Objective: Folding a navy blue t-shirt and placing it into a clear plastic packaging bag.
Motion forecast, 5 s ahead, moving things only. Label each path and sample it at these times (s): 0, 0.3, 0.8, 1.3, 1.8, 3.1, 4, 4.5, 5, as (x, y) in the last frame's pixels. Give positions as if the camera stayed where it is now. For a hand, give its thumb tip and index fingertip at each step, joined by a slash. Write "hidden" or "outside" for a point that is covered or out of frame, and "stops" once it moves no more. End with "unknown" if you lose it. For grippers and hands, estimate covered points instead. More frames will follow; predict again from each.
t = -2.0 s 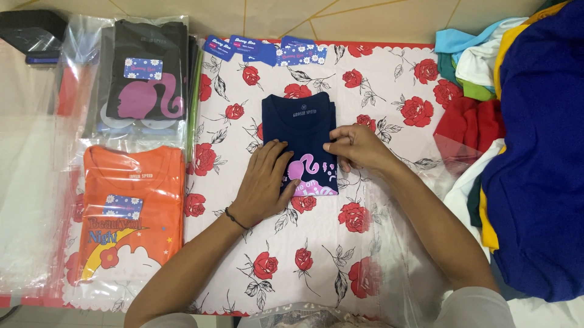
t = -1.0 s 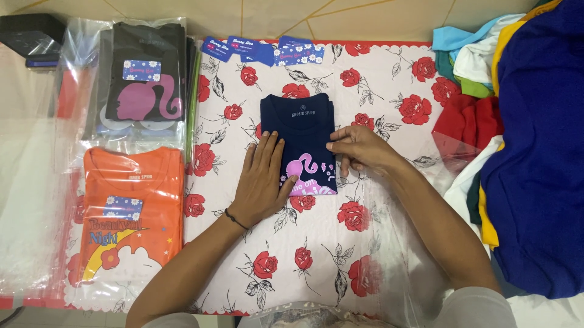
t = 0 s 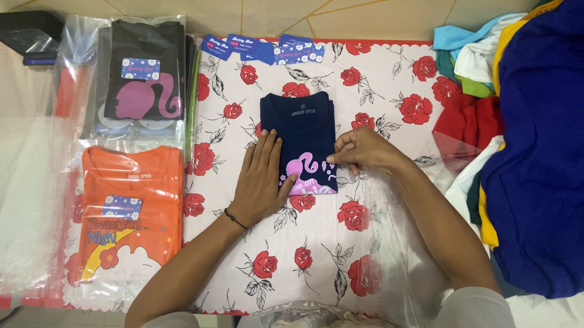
left hand: (297, 173)/(281, 141) (297, 173)/(282, 141) (297, 174)/(281, 141) (306, 182)/(282, 141) stops
right hand: (332, 163)/(333, 159) (336, 173)/(331, 167) (337, 171)/(338, 165) (332, 141)/(328, 142) (330, 119)/(325, 119) (328, 103)/(332, 108) (329, 101)/(336, 94) (332, 98)/(333, 93) (336, 99)/(339, 89)

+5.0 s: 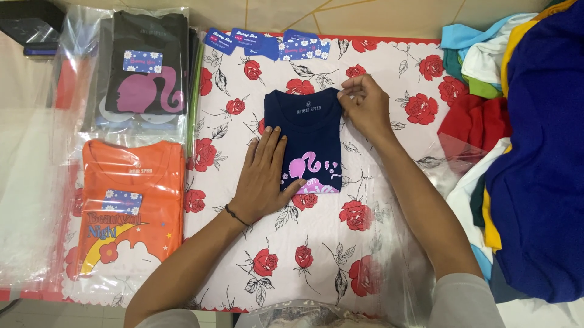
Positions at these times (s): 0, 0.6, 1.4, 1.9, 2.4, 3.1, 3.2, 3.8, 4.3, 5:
left hand: (307, 180)/(286, 138) (312, 191)/(311, 154) (313, 198)/(327, 177) (313, 198)/(327, 179) (313, 198)/(327, 180) (313, 198)/(326, 180) (313, 197)/(326, 180) (313, 197)/(326, 179) (313, 197)/(326, 180) (297, 172)/(284, 139)
right hand: (343, 95)/(346, 85) (335, 98)/(343, 88) (346, 84)/(345, 79) (334, 98)/(339, 94) (331, 99)/(342, 83) (331, 101)/(339, 86) (321, 125)/(330, 86) (317, 130)/(334, 78) (329, 104)/(345, 73) (300, 164)/(307, 126)

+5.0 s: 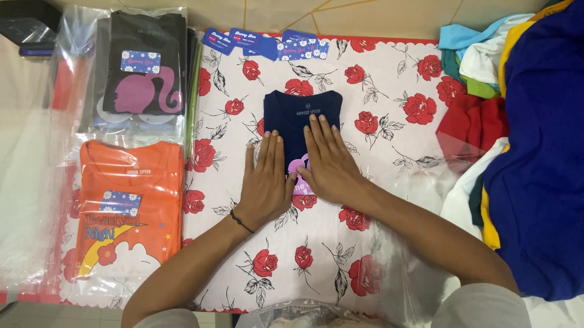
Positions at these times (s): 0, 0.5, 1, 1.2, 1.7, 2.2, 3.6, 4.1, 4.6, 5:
left hand: (296, 172)/(283, 140) (298, 173)/(284, 141) (297, 173)/(284, 141) (298, 173)/(284, 141) (298, 174)/(283, 141) (299, 175)/(270, 139) stops
right hand: (299, 164)/(306, 126) (328, 161)/(340, 122) (305, 179)/(313, 133) (309, 177)/(319, 132) (310, 176)/(319, 131) (308, 179)/(319, 132) (310, 140)/(328, 114) (296, 159)/(304, 121) (303, 149)/(313, 109) (295, 168)/(290, 132)

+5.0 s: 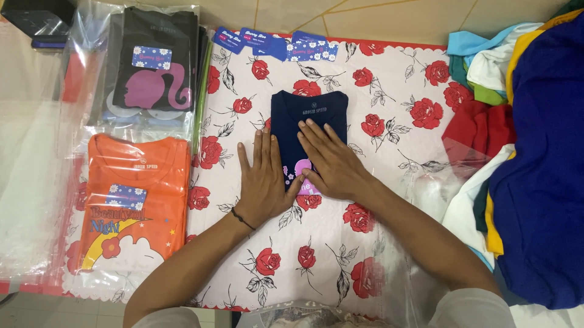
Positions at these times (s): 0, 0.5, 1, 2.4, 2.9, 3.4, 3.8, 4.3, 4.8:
navy t-shirt with pink print: (308, 143) (309, 143) (309, 143) (347, 116) (366, 107) (375, 103) (378, 91) (380, 80) (380, 80)
left hand: (305, 176)/(275, 138) (306, 176)/(274, 138) (305, 175)/(275, 137) (292, 168)/(279, 136) (292, 169)/(279, 137) (293, 169)/(280, 137) (293, 169)/(279, 138) (294, 169)/(280, 138) (307, 178)/(316, 159)
right hand: (301, 168)/(298, 132) (316, 140)/(319, 104) (307, 158)/(308, 120) (334, 143)/(338, 109) (356, 134)/(357, 98) (345, 143)/(347, 106) (350, 128)/(349, 95) (352, 115)/(354, 83) (382, 136)/(382, 104)

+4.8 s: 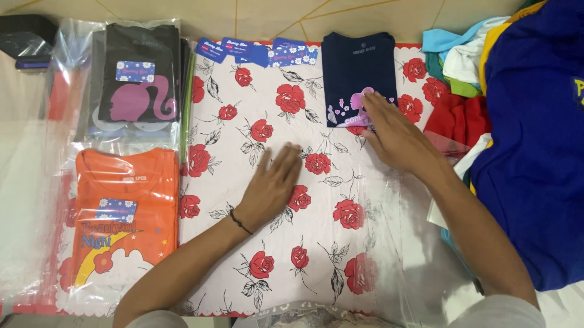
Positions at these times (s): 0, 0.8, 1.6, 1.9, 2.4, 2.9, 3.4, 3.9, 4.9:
left hand: (295, 179)/(302, 160) (404, 237)/(425, 208) (436, 216)/(433, 179) (429, 197)/(428, 179) (415, 201)/(405, 193) (406, 215)/(408, 187) (428, 232)/(422, 216) (411, 223)/(409, 226) (370, 204)/(370, 208)
right hand: (364, 134)/(362, 103) (456, 224)/(455, 205) (523, 210)/(525, 207) (521, 210)/(522, 207) (521, 211)/(522, 207) (520, 210)/(520, 206) (519, 210)/(520, 206) (518, 211)/(520, 205) (475, 220)/(497, 185)

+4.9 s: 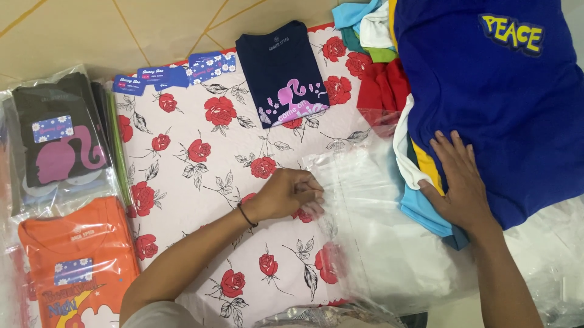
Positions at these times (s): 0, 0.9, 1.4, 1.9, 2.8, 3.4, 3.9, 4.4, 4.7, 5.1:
clear plastic packaging bag: (397, 217) (352, 209) (275, 208) (252, 219) (243, 221) (239, 224) (219, 226) (211, 114) (245, 147) (261, 167)
left hand: (318, 194)/(318, 198) (253, 163)/(255, 164) (153, 147)/(156, 148) (111, 160)/(115, 168) (151, 174)/(124, 161) (133, 157)/(117, 159) (159, 150)/(143, 147) (106, 149)/outside (152, 159)/(81, 133) (202, 192)/(184, 164)
right hand: (420, 181)/(431, 141) (416, 179)/(428, 140) (406, 169)/(421, 136) (302, 186)/(293, 153) (296, 181)/(287, 153) (282, 167)/(282, 151) (212, 150)/(203, 130) (286, 35)/(278, 42) (311, 65)/(305, 58) (324, 75)/(322, 63)

